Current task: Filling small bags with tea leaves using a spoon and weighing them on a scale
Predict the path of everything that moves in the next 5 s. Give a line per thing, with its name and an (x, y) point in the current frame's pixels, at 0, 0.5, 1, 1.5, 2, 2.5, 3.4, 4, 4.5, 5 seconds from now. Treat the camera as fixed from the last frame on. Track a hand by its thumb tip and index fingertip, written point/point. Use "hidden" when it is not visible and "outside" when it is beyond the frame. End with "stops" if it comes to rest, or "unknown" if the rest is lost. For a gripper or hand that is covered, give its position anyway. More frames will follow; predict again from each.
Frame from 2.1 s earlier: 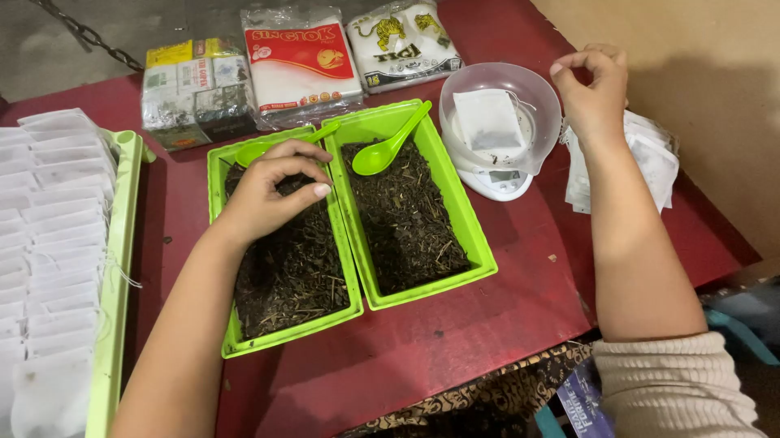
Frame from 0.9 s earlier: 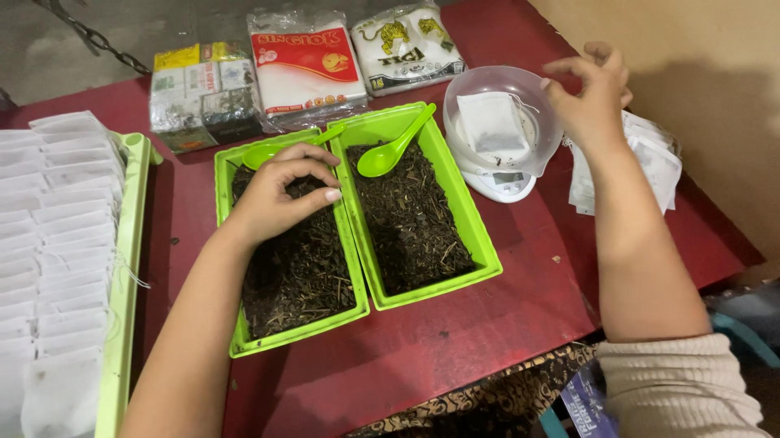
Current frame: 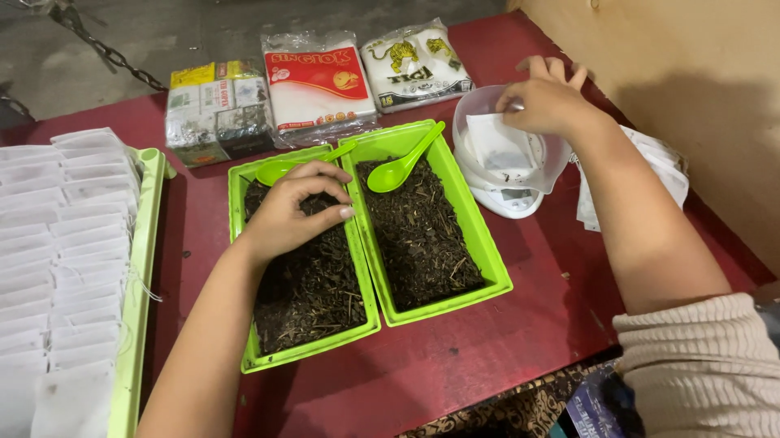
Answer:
filled white tea bag: (498, 141) (487, 110) (346, 184) (338, 166) (214, 217) outside (5, 436) (7, 433) outside outside
left hand: (351, 211)/(348, 206) (354, 209)/(349, 203) (340, 201)/(348, 182) (331, 190)/(329, 172) (198, 236)/(193, 231) outside outside outside outside (120, 323)/(62, 271)
right hand: (505, 117)/(498, 117) (512, 81)/(511, 76) (359, 158)/(365, 152) (350, 185)/(345, 165) (248, 218)/(240, 193) (46, 402)/outside (58, 415)/(39, 413) (72, 410)/(69, 408) (97, 399)/(84, 395) (297, 278)/(284, 261)

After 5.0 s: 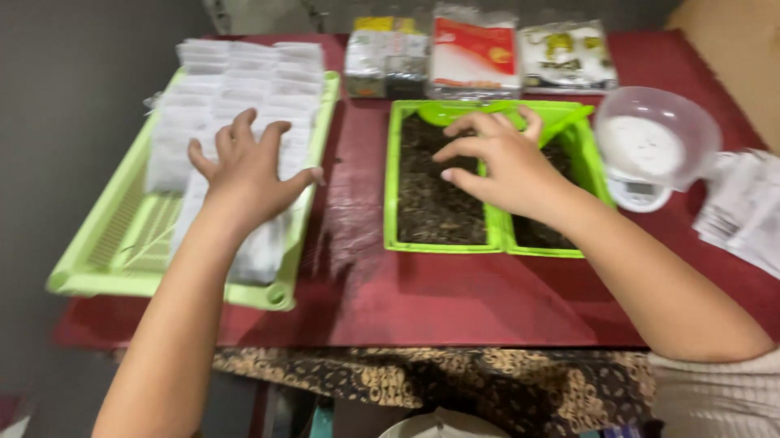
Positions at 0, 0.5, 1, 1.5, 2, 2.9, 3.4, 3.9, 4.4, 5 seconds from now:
white drawstring tea bag: (760, 229) (760, 229) (768, 216) outside (549, 138) (479, 114) (479, 127) (494, 130) (490, 137) (490, 130)
left hand: (316, 173)/(285, 127) (596, 202)/(560, 148) (628, 192)/(594, 139) (594, 172)/(562, 125) (526, 134)/(527, 111) (470, 116)/(488, 79) (471, 116)/(469, 109) (466, 124)/(473, 113) (470, 132)/(471, 122) (478, 117)/(478, 110)
right hand: (447, 179)/(440, 164) (704, 158)/(695, 134) outside outside (548, 123)/(544, 117) (506, 116)/(507, 114) (506, 123)/(504, 116) (521, 127)/(508, 120) (500, 139)/(510, 128) (504, 137)/(516, 126)

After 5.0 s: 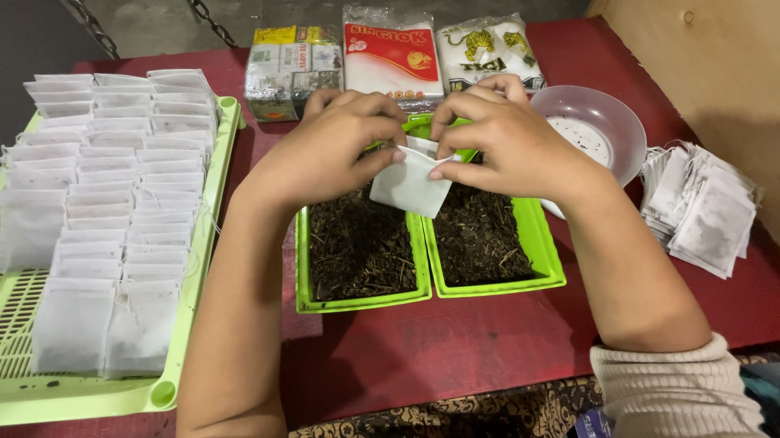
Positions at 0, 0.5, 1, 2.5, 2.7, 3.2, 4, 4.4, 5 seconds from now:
white drawstring tea bag: (411, 180) (416, 185) (413, 176) (416, 118) (413, 122) (419, 153) (353, 132) stops
green plastic spoon: (464, 156) (464, 156) (464, 156) (464, 156) (464, 156) (464, 156) (465, 151) (474, 151) (470, 126)
left hand: (399, 160)/(400, 149) (393, 168)/(404, 157) (395, 173)/(397, 161) (443, 186)/(408, 42) (424, 164)/(415, 77) (423, 192)/(422, 135) (376, 145)/(367, 110) stops
right hand: (430, 181)/(444, 167) (427, 178)/(433, 162) (434, 160)/(439, 154) (428, 144)/(431, 140) (417, 153)/(415, 149) (426, 163)/(418, 132) (498, 145)/(484, 127) (489, 155)/(495, 139) (479, 113)/(473, 111)

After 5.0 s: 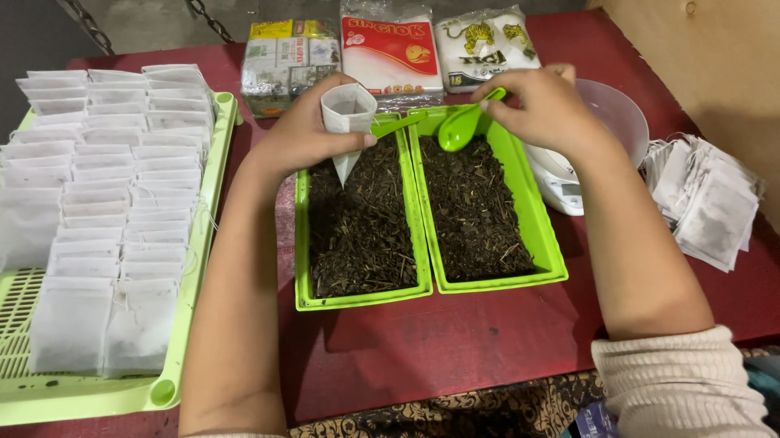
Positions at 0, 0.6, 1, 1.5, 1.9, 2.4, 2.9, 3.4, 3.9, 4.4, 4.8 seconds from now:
white drawstring tea bag: (347, 128) (348, 130) (352, 134) (352, 135) (354, 136) (357, 140) (358, 141) (368, 146) (391, 161) (389, 168) (376, 160)
green plastic spoon: (469, 119) (466, 125) (468, 154) (468, 149) (471, 164) (472, 162) (481, 155) (486, 139) (472, 100) (451, 122) (475, 112)
left hand: (372, 140)/(365, 105) (371, 143)/(365, 107) (376, 146)/(370, 110) (370, 155)/(371, 109) (370, 156)/(372, 109) (376, 161)/(380, 112) (376, 161)/(381, 113) (382, 166)/(394, 116) (410, 184)/(407, 151) (410, 190)/(423, 127) (397, 181)/(400, 145)
right hand: (479, 106)/(473, 104) (451, 147)/(439, 128) (464, 169)/(458, 157) (484, 149)/(477, 144) (487, 151)/(482, 149) (498, 135)/(492, 129) (515, 116)/(507, 117) (527, 98)/(517, 98) (521, 51)/(510, 58) (489, 128)/(481, 122) (537, 111)/(533, 106)

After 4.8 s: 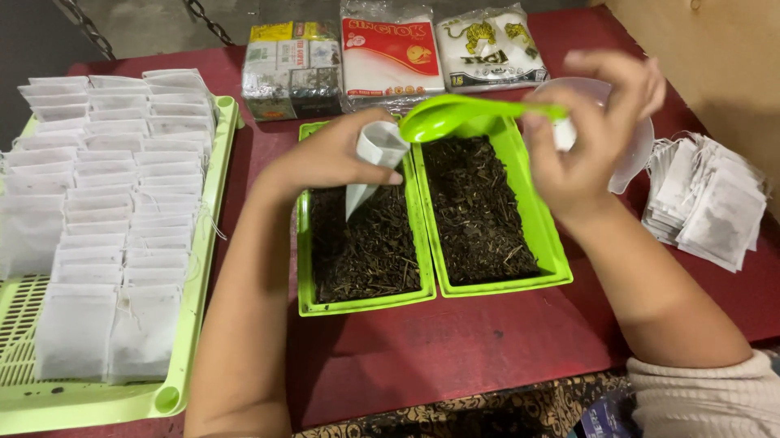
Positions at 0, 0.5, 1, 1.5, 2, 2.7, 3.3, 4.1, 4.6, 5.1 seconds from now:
green plastic spoon: (473, 114) (483, 173) (470, 189) (482, 166) (459, 103) (494, 166) (486, 196) (482, 206) (464, 118) (420, 132)
left hand: (396, 184)/(399, 148) (385, 171)/(386, 133) (383, 180)/(387, 137) (389, 179)/(390, 142) (403, 194)/(420, 139) (386, 179)/(393, 136) (386, 185)/(389, 139) (389, 185)/(394, 139) (398, 192)/(405, 148) (398, 191)/(417, 133)
right hand: (536, 113)/(532, 107) (493, 133)/(504, 134) (474, 154)/(482, 149) (507, 118)/(508, 123) (517, 52)/(518, 61) (540, 125)/(545, 126) (504, 159)/(519, 158) (499, 161)/(501, 163) (502, 62)/(503, 74) (449, 172)/(467, 149)

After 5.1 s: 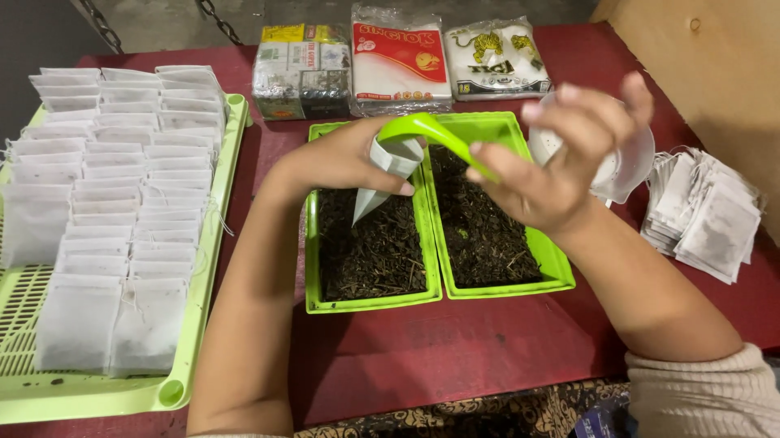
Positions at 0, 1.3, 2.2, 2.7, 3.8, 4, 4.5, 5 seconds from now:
white drawstring tea bag: (388, 172) (372, 165) (374, 164) (379, 166) (376, 163) (363, 157) stops
green plastic spoon: (436, 135) (496, 136) (490, 146) (494, 124) (466, 131) (497, 128) (490, 143) (524, 201)
left hand: (408, 193)/(428, 136) (394, 185)/(400, 146) (396, 181)/(401, 144) (400, 186)/(407, 147) (395, 185)/(406, 146) (387, 172)/(395, 136) (389, 173)/(395, 140) (388, 175)/(392, 142)
right hand: (463, 175)/(481, 153) (482, 152)/(491, 149) (523, 115)/(528, 129) (545, 88)/(540, 105) (521, 138)/(520, 132) (547, 89)/(548, 96) (519, 111)/(527, 122) (532, 162)/(528, 161)

